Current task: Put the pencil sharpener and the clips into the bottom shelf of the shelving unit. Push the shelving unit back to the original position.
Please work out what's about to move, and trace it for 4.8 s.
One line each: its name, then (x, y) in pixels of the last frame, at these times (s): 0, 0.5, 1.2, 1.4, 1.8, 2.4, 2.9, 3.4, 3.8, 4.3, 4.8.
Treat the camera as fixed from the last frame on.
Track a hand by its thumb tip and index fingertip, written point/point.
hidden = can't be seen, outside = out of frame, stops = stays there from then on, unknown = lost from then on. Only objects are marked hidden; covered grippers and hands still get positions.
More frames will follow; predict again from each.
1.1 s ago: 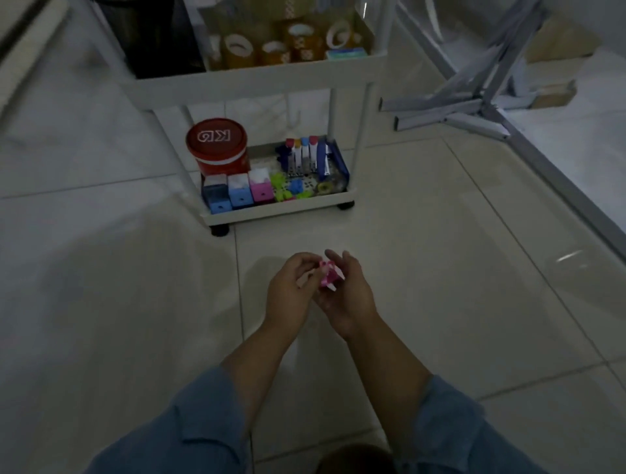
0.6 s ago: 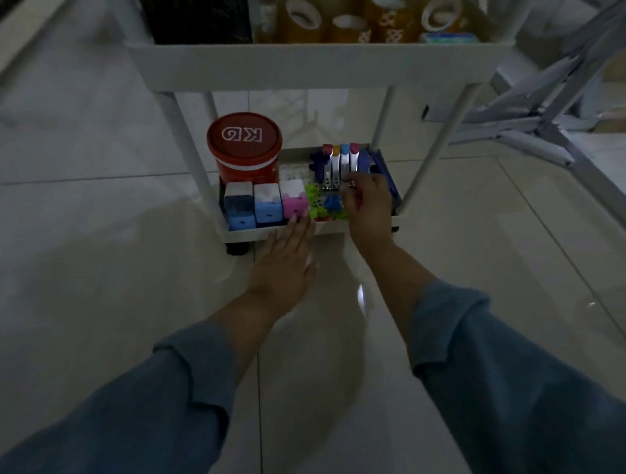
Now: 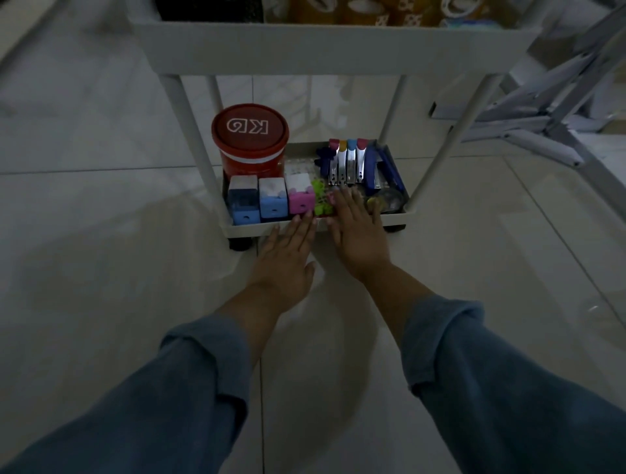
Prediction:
white wheeled shelving unit: (328, 51) (328, 51) (328, 51) (328, 51) (328, 51) (338, 31) (344, 30) (412, 34) (545, 62) outside outside
left hand: (317, 255)/(313, 211) (317, 257)/(314, 211) (286, 226)/(251, 174) (255, 181)/(217, 143) unknown
right hand: (331, 216)/(336, 187) (333, 217)/(334, 188) (462, 216)/(449, 189) (507, 172)/(480, 156) outside unknown

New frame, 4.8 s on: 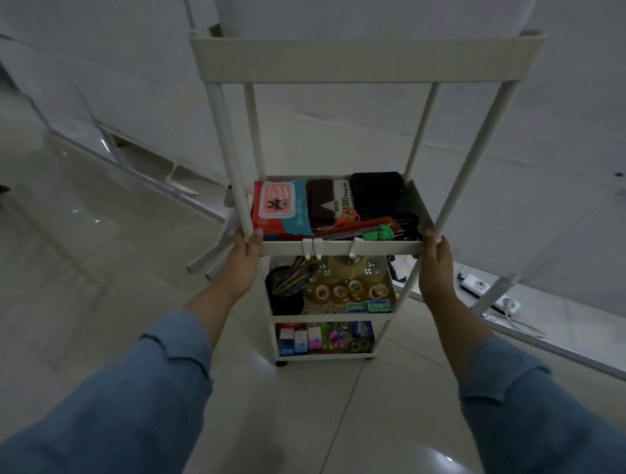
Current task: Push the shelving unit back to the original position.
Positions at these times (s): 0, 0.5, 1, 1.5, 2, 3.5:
white wheeled shelving unit: (335, 251) (353, 248) (375, 252) (406, 246) (430, 243) (435, 219)
left hand: (259, 226)/(255, 218) (289, 209)/(281, 204) (315, 201)/(306, 205) (365, 188)/(357, 197) (397, 179)/(389, 186) (402, 180)/(382, 185)
right hand: (430, 231)/(421, 231) (455, 230)/(443, 234) (486, 249)/(480, 251) (529, 248)/(529, 246) (561, 232)/(554, 237) (569, 229)/(562, 230)

